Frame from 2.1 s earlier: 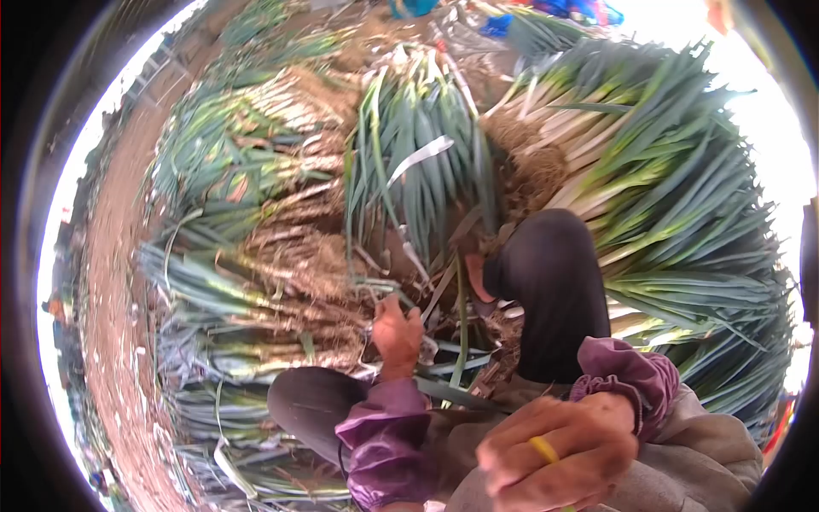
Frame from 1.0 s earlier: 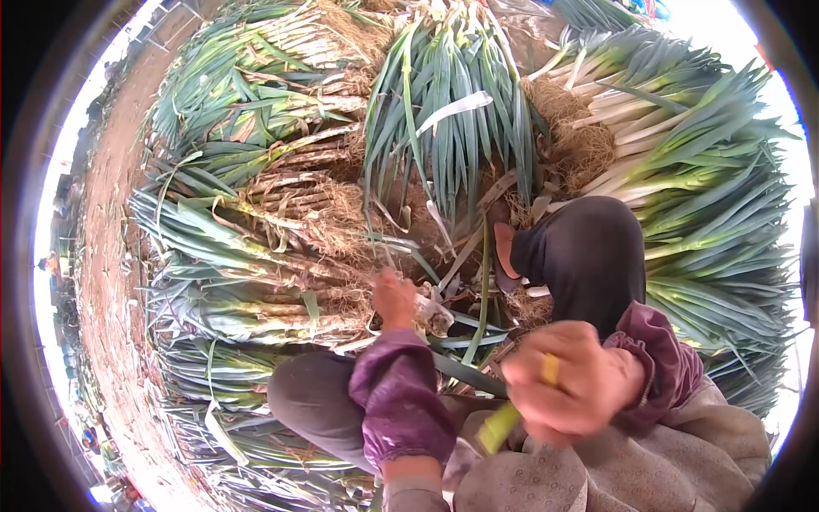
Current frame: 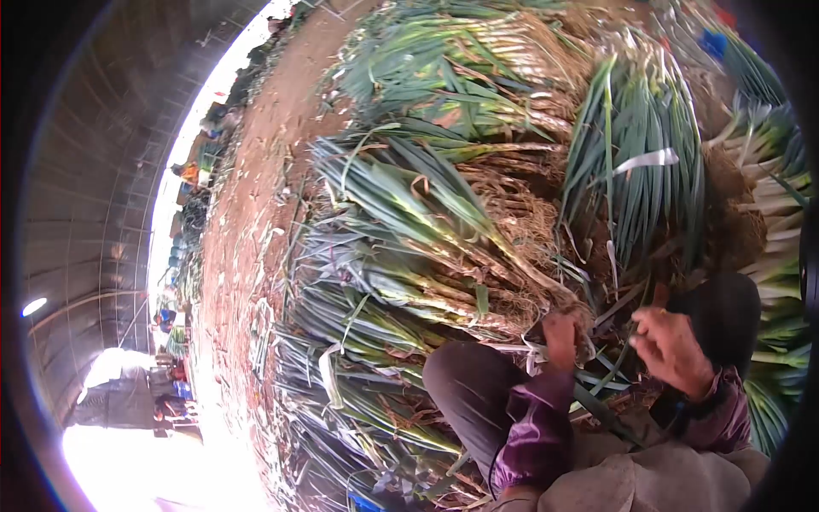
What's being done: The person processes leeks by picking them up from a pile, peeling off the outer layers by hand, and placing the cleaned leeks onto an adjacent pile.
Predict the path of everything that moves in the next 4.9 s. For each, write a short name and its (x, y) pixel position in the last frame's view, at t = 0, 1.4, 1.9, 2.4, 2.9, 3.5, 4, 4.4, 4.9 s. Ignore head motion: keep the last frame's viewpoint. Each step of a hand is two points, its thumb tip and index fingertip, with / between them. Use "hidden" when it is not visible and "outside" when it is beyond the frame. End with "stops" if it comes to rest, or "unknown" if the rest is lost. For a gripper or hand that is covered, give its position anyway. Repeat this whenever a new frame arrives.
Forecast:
leek: (493, 238) hidden hidden hidden outside (561, 511) outside outside outside
left hand: (573, 305)/(576, 314) (691, 418)/(717, 397) (600, 497)/(605, 482) (577, 486)/(583, 457) (593, 448)/(593, 437) (527, 436)/(529, 420) (569, 498)/(578, 480) outside/(561, 505) outside/(569, 503)

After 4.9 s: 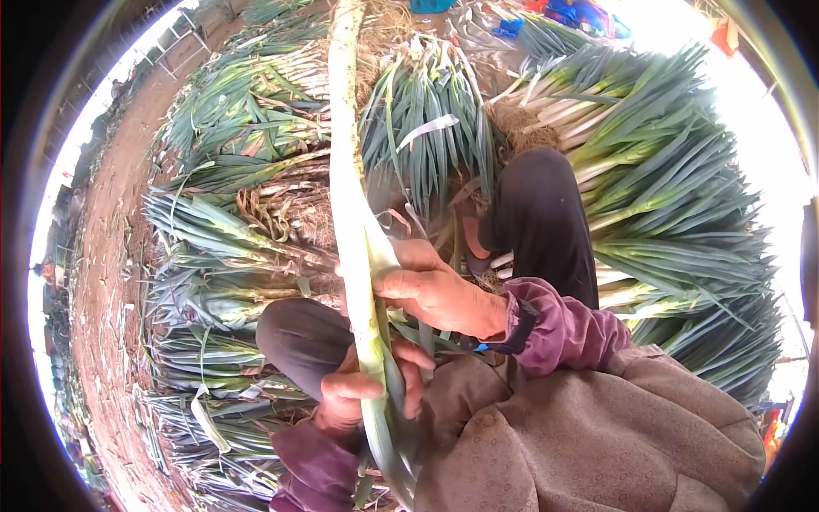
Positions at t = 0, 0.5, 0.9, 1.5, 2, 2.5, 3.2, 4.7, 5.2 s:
leek: (362, 314) (371, 291) (400, 339) (372, 356) (345, 311) (379, 293) (376, 293) (376, 295) (383, 318)
left hand: (372, 387)/(427, 363) (384, 337)/(382, 336) (401, 406)/(403, 398) (386, 428)/(397, 423) (376, 361)/(368, 342) (396, 348)/(381, 322) (402, 335)/(388, 315) (406, 336)/(395, 326) (408, 397)/(419, 370)
right hand: (372, 285)/(347, 274) (393, 265)/(377, 247) (431, 176)/(424, 175) (449, 124)/(445, 125) (409, 327)/(403, 309) (362, 281)/(351, 295) (391, 307)/(354, 296) (389, 292)/(401, 292) (418, 225)/(412, 236)

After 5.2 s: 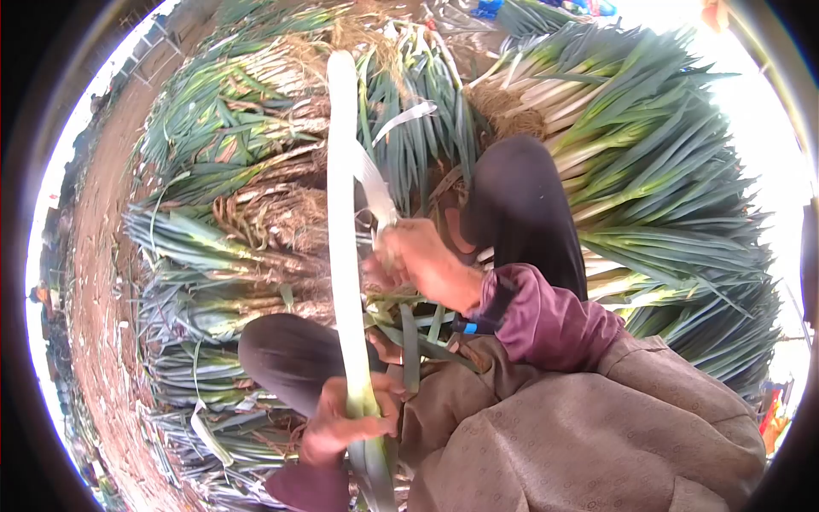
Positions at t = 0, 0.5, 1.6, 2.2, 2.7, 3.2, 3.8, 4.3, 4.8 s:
leek: (353, 346) (388, 362) (393, 270) (485, 192) (558, 133) (587, 147) hidden hidden hidden
left hand: (385, 428)/(396, 397) (365, 447)/(353, 424) (396, 384)/(369, 370) unknown
right hand: (386, 237)/(382, 250) (491, 40)/(475, 38) (419, 311)/(405, 319) unknown

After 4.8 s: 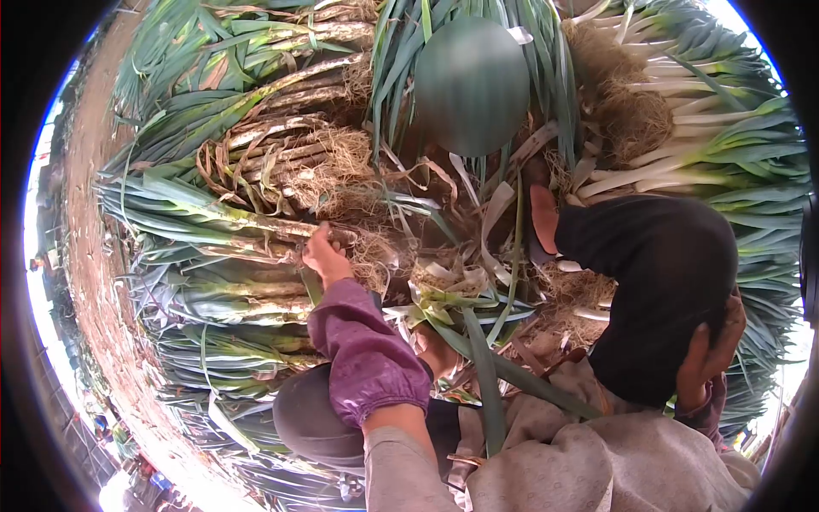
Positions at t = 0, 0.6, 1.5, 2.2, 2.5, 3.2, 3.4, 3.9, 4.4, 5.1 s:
leek: (250, 220) (255, 224) (300, 266) (373, 329) (444, 451) outside outside outside outside outside
left hand: (322, 226)/(321, 227) (346, 241)/(320, 220) (415, 313)/(401, 296) (463, 307)/(443, 293) (362, 351)/(322, 345) unknown
right hand: (710, 323)/(730, 292) (711, 326)/(732, 294) (670, 380)/(705, 354) (519, 398)/(536, 385) (568, 421)/(582, 410) (676, 492)/(691, 500) outside outside (510, 304)/(505, 295) outside

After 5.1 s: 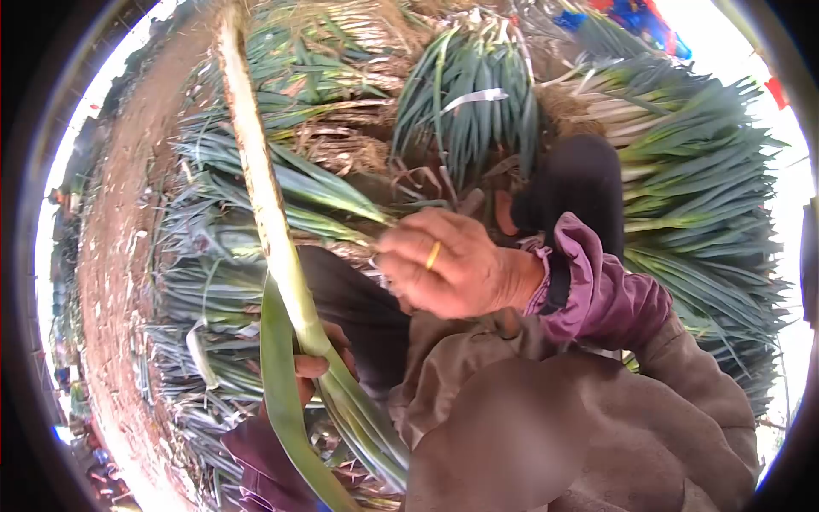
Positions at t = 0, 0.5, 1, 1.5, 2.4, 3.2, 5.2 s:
leek: (292, 288) (400, 280) (423, 281) (442, 293) (430, 245) (444, 336) hidden
left hand: (321, 364)/(336, 338) (388, 348)/(392, 327) (398, 356)/(396, 340) (410, 356)/(404, 344) (412, 307)/(396, 284) (404, 392)/(387, 384) unknown
right hand: (404, 279)/(396, 258) (410, 303)/(405, 272) (406, 287)/(419, 253) (439, 288)/(457, 272) (415, 185)/(427, 189) (521, 42)/(516, 46) unknown

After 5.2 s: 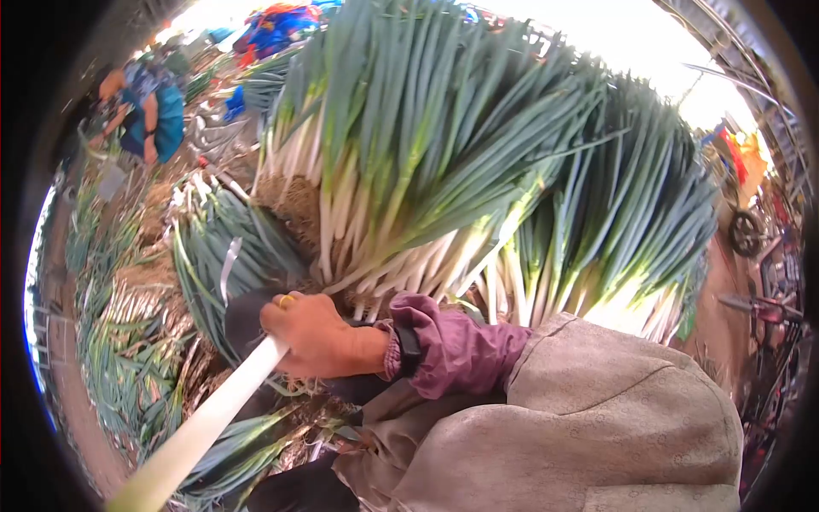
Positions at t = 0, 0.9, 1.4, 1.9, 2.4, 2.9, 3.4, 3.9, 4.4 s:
leek: hidden (552, 232) (494, 249) hidden hidden hidden hidden hidden hidden
leek: hidden hidden (265, 419) (285, 423) (266, 441) outside (323, 473) (308, 458) (318, 461)

